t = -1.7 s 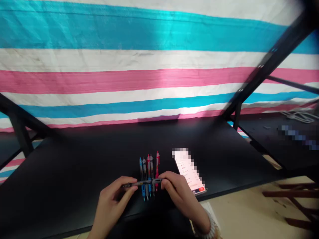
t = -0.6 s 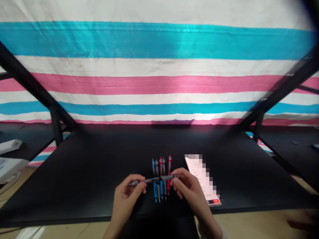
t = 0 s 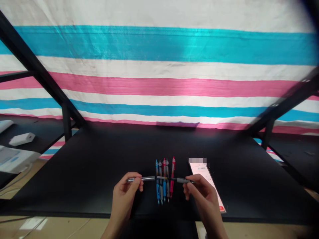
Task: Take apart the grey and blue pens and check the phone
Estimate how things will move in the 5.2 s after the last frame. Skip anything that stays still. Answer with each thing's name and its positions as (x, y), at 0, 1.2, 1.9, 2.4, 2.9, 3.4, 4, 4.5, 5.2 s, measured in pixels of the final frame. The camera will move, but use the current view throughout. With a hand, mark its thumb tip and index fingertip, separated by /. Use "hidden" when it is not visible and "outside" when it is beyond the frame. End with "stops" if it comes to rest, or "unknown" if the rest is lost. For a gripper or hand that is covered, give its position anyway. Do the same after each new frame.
grey pen: (151, 179) (156, 183) (159, 185) (158, 185) (158, 185) (155, 184) (150, 182) (148, 176) (140, 180)
left hand: (140, 177)/(139, 178) (145, 180)/(144, 180) (151, 181)/(150, 182) (151, 182)/(149, 182) (150, 182)/(149, 182) (147, 181)/(147, 182) (141, 178)/(141, 178) (138, 172)/(143, 172) (134, 167)/(128, 156)
right hand: (187, 183)/(186, 180) (193, 188)/(193, 185) (182, 190)/(177, 188) (180, 189)/(175, 186) (181, 188)/(177, 183) (177, 187)/(174, 190) (172, 184)/(171, 198) (168, 183)/(164, 196) (175, 184)/(168, 182)

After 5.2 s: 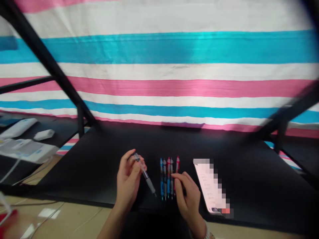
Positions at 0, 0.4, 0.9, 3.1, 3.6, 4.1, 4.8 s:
grey pen: (145, 175) (139, 178) (139, 180) hidden (131, 172) (138, 172) (138, 172)
right hand: (178, 181)/(172, 179) (175, 183)/(170, 182) (176, 184)/(171, 182) (192, 198)/(188, 196) (213, 202)/(209, 184) (228, 203)/(222, 184) (229, 211)/(220, 203)

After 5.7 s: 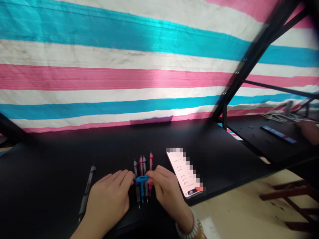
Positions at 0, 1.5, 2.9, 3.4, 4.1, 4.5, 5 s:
blue pen: (132, 181) (133, 185) (127, 188) stops
left hand: (123, 182)/(133, 181) (126, 186)/(124, 186) (113, 188)/(111, 188) (112, 188)/(110, 188) (111, 190)/(109, 189) stops
right hand: (153, 174)/(143, 182) (153, 182)/(147, 181) (193, 178)/(190, 165) (192, 181)/(187, 168) (196, 179)/(192, 166) (194, 182)/(187, 173) (189, 185)/(193, 163)

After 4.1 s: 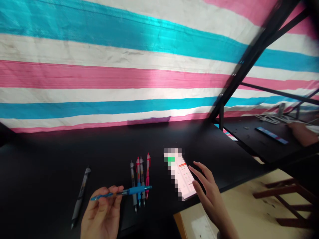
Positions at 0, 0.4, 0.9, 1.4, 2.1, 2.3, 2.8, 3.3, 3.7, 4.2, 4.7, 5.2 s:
blue pen: (122, 193) (121, 193) (121, 194) (121, 194) (122, 193) (122, 192) (121, 191) (119, 193) (124, 200) (119, 188) (117, 198) (110, 197)
left hand: (106, 195)/(104, 193) (106, 194)/(104, 193) (105, 196)/(104, 194) (106, 196)/(104, 193) (106, 196)/(106, 191) (106, 196)/(106, 190) (105, 195)/(106, 189) (103, 197)/(105, 190) (113, 205)/(115, 202) (108, 187)/(107, 184) (99, 203)/(101, 196) (92, 201)/(94, 194)
right hand: (193, 181)/(189, 167) (191, 184)/(185, 174) (187, 187)/(190, 165) (194, 183)/(195, 164) (192, 189)/(190, 164) (191, 182)/(189, 162) (185, 172)/(190, 160) (152, 182)/(148, 192) (142, 193)/(144, 211) (138, 189)/(137, 196) (179, 188)/(173, 174) (191, 186)/(189, 165)

